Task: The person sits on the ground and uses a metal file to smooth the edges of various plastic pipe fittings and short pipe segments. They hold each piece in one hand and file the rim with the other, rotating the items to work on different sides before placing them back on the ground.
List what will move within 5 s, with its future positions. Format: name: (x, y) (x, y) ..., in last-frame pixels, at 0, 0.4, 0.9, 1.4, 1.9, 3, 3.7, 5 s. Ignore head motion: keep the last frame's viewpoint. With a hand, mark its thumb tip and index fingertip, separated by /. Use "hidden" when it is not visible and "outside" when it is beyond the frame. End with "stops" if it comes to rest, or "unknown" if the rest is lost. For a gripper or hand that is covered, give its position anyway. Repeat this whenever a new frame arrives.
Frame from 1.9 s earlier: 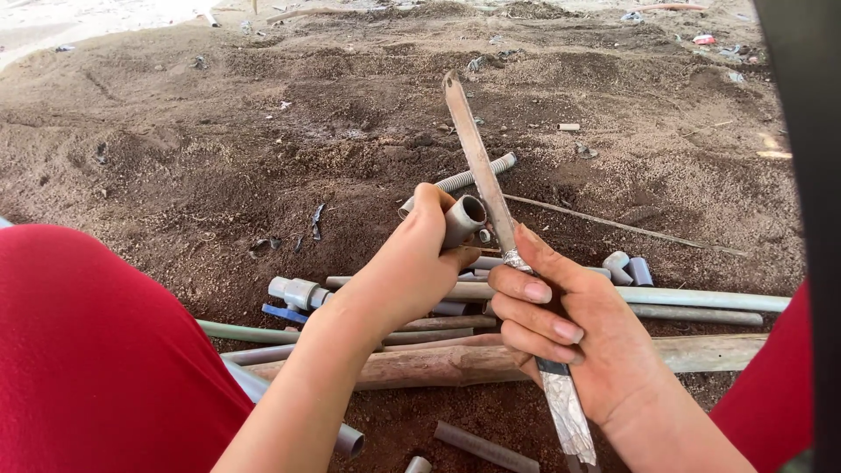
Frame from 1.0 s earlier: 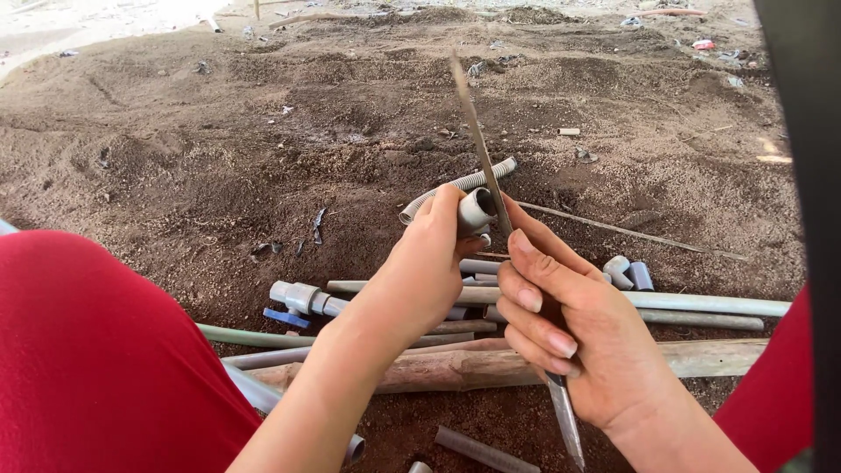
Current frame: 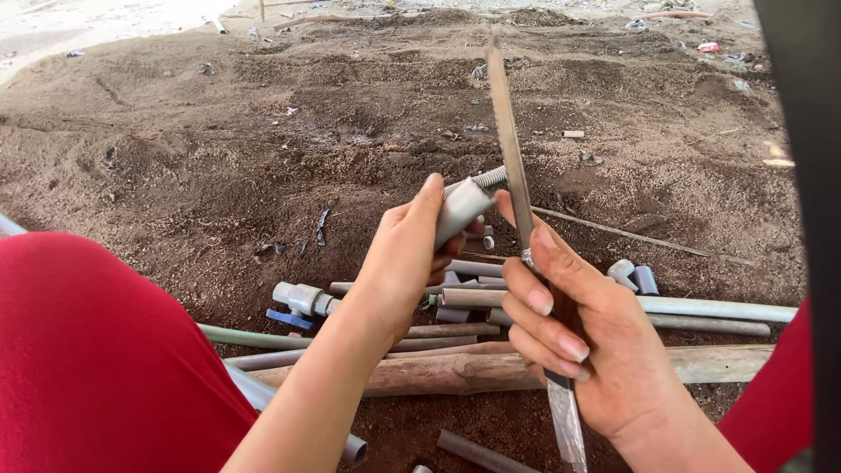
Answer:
metal saw blade with taped handle: (528, 252) (490, 259) (475, 255) (488, 251) (490, 252) (477, 262) (479, 275) (484, 263)
short light gray pipe piece: (457, 213) (438, 235) (433, 240) (447, 242) (449, 244) (446, 258) (429, 254) (448, 252)
left hand: (431, 177)/(478, 231) (436, 207)/(453, 250) (436, 210)/(449, 244) (432, 215)/(460, 245) (436, 221)/(457, 258) (436, 234)/(458, 277) (436, 235)/(429, 279) (440, 222)/(457, 266)
right hand: (549, 236)/(498, 199) (509, 270)/(461, 214) (507, 272)/(460, 221) (508, 264)/(468, 218) (508, 263)/(472, 236) (495, 273)/(467, 245) (502, 284)/(453, 228) (500, 275)/(466, 227)

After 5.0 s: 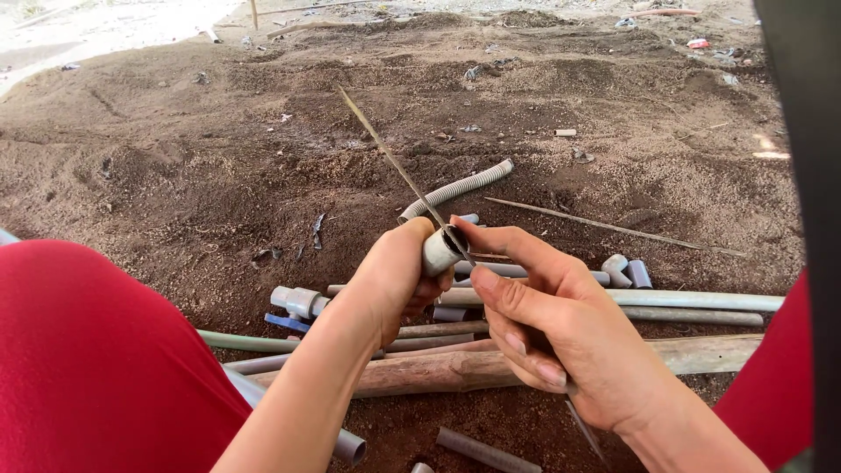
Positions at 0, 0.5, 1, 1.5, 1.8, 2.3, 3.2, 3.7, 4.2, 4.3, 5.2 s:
metal saw blade with taped handle: (472, 263) (473, 255) (461, 270) (459, 282) (460, 277) (473, 265) (512, 262) (512, 242) (523, 251) (520, 259) (541, 250)
short light gray pipe piece: (439, 252) (449, 251) (422, 262) (405, 260) (420, 261) (441, 255) (457, 211) (456, 213) (468, 216) (471, 226) (477, 197)
left hand: (430, 223)/(447, 266) (421, 229)/(456, 264) (414, 239)/(428, 283) (415, 245)/(407, 284) (420, 236)/(434, 281) (413, 234)/(439, 294) (442, 197)/(456, 204) (446, 219)/(461, 197) (441, 197)/(464, 205) (450, 199)/(472, 220) (462, 216)/(447, 163)
right hand: (487, 274)/(454, 228) (487, 265)/(459, 234) (477, 282)/(443, 221) (468, 292)/(429, 234) (471, 288)/(437, 238) (484, 273)/(449, 243) (523, 240)/(480, 202) (522, 245)/(488, 202) (540, 225)/(488, 195) (534, 223)/(487, 218) (564, 219)/(548, 242)

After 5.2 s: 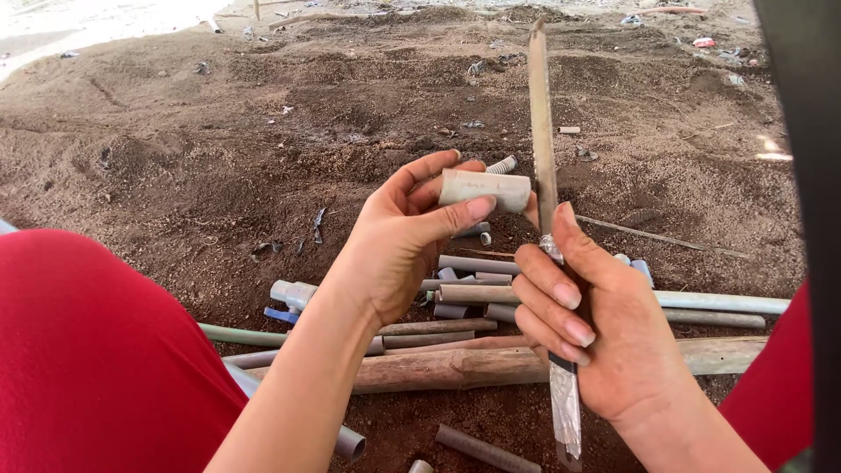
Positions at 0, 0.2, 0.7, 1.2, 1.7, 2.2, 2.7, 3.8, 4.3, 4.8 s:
metal saw blade with taped handle: (549, 246) (534, 257) (509, 271) (488, 261) (477, 264) (482, 261) (480, 265) (496, 249) (487, 254) (518, 264)
short light gray pipe piece: (485, 192) (434, 177) (418, 209) (444, 228) (442, 230) (448, 231) (447, 235) (464, 238) (454, 233) (485, 248)
left hand: (470, 210)/(455, 157) (414, 159)/(443, 150) (391, 171)/(444, 190) (434, 195)/(456, 219) (415, 207)/(442, 241) (420, 210)/(447, 243) (421, 216)/(446, 246) (430, 219)/(462, 256) (420, 215)/(451, 247) (452, 220)/(457, 248)
right hand: (574, 215)/(557, 238) (551, 224)/(490, 209) (522, 237)/(470, 220) (496, 262)/(470, 219) (487, 268)/(462, 230) (493, 265)/(468, 233) (489, 270)/(461, 220) (511, 252)/(487, 238) (501, 261)/(477, 232) (534, 248)/(523, 268)

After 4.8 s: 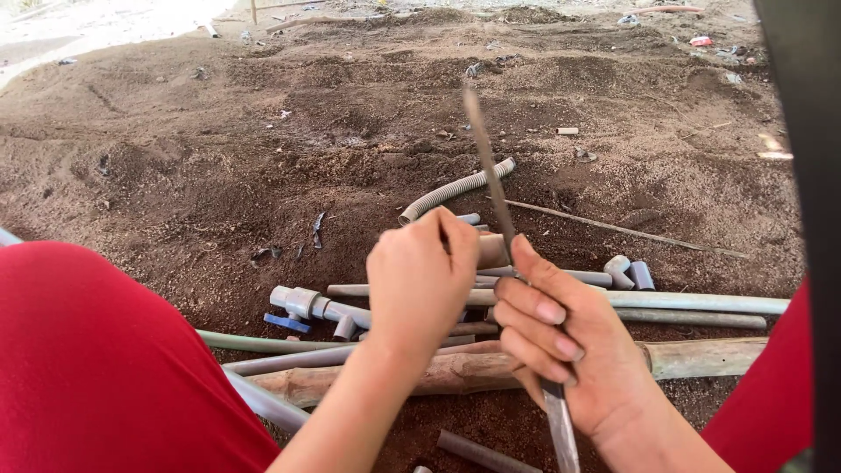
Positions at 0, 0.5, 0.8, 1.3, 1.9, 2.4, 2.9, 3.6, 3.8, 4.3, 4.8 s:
metal saw blade with taped handle: (516, 267) (513, 277) (527, 283) (494, 283) (485, 267) (497, 259) (501, 284) (483, 264) (486, 263) stops
short light gray pipe piece: (484, 251) (426, 226) (419, 205) (420, 235) (457, 228) (465, 228) (462, 249) (458, 235) (460, 237) (460, 236) (463, 245)
left hand: (450, 223)/(455, 251) (401, 218)/(438, 236) (401, 187)/(441, 211) (406, 228)/(438, 245) (423, 200)/(427, 249) (432, 199)/(432, 239) (440, 230)/(465, 269) (424, 198)/(444, 261) (425, 200)/(442, 263) (418, 199)/(424, 252) (423, 208)/(432, 265)
right hand: (532, 250)/(522, 270) (526, 245)/(478, 243) (535, 237)/(480, 242) (485, 278)/(485, 236) (487, 272)/(467, 211) (510, 261)/(479, 224) (492, 268)/(477, 237) (495, 273)/(468, 230) (496, 273)/(471, 232) (497, 272)/(470, 235) (494, 258)/(470, 243)

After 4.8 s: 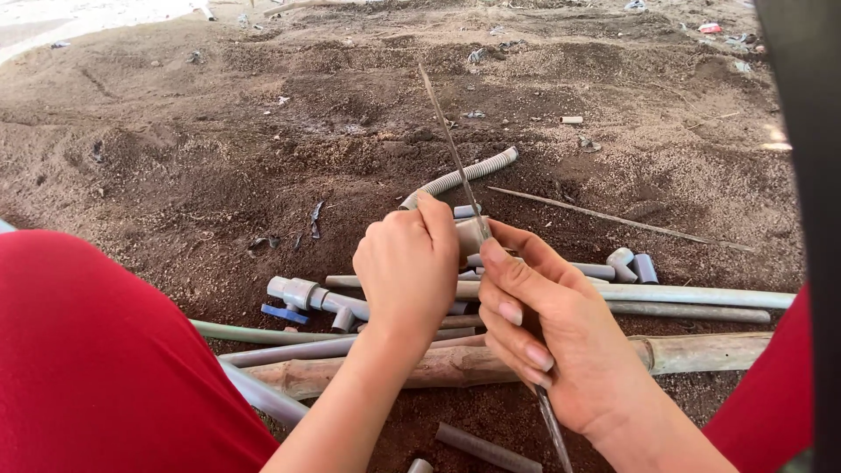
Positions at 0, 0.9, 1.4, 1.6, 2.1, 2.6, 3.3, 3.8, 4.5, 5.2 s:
metal saw blade with taped handle: (491, 250) (482, 258) (487, 256) (488, 255) (551, 267) (574, 255) (555, 251) (539, 338) (525, 337) (597, 340)
short light gray pipe piece: (467, 238) (458, 225) (465, 236) (458, 234) (438, 206) (496, 225) (460, 255) (455, 291) (423, 431) (423, 431)
long pale gray pipe: (627, 293) (627, 293) (627, 293) (627, 293) (627, 293) (627, 293) (627, 293) (627, 293) (627, 293) (692, 259)
left hand: (426, 199)/(434, 257) (420, 189)/(418, 249) (428, 193)/(424, 245) (421, 205)/(440, 259) (420, 179)/(476, 216) (477, 209)/(505, 233) (457, 230)/(460, 258) (460, 271)/(453, 300) (420, 301)/(417, 295) (459, 261)/(451, 274)
right hand: (499, 251)/(474, 236) (492, 266)/(465, 241) (498, 258)/(473, 250) (497, 255)/(469, 238) (560, 215)/(500, 222) (563, 223)/(537, 225) (516, 259)/(505, 265) (490, 298)/(494, 304) (506, 340)/(489, 347) (579, 340)/(565, 337)

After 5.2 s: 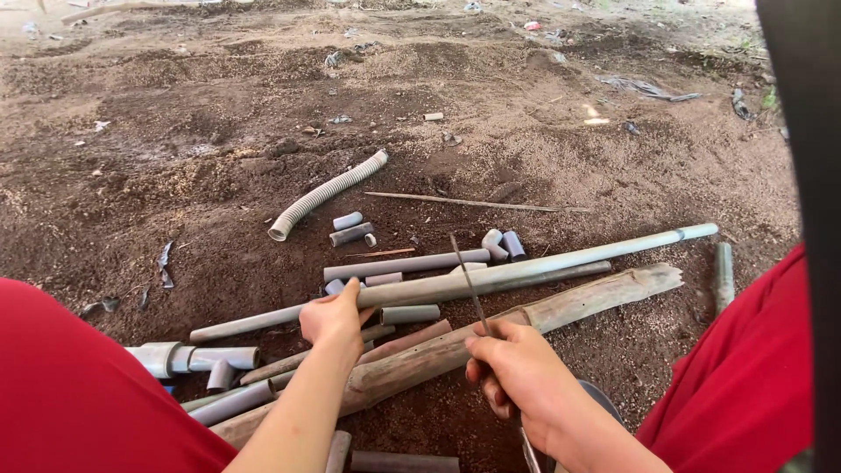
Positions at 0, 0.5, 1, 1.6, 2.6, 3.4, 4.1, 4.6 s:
metal saw blade with taped handle: (491, 339) (513, 350) (450, 322) (364, 378) (370, 375) (347, 385) (345, 370) (341, 375)
long pale gray pipe: (541, 267) (593, 302) (277, 219) outside hidden hidden hidden hidden
left hand: (354, 281)/(350, 295) (484, 408)/(455, 411) (382, 304)/(387, 323) (272, 368)/(303, 372) (294, 296)/(315, 318) (262, 329)/(265, 351) (247, 321)/(244, 373) (254, 327)/(249, 376)
right hand: (475, 343)/(464, 342) (504, 335)/(490, 309) (437, 320)/(416, 288) (347, 377)/(328, 359) (367, 338)/(329, 345) (337, 362)/(303, 344) (346, 364)/(297, 328) (343, 370)/(300, 338)

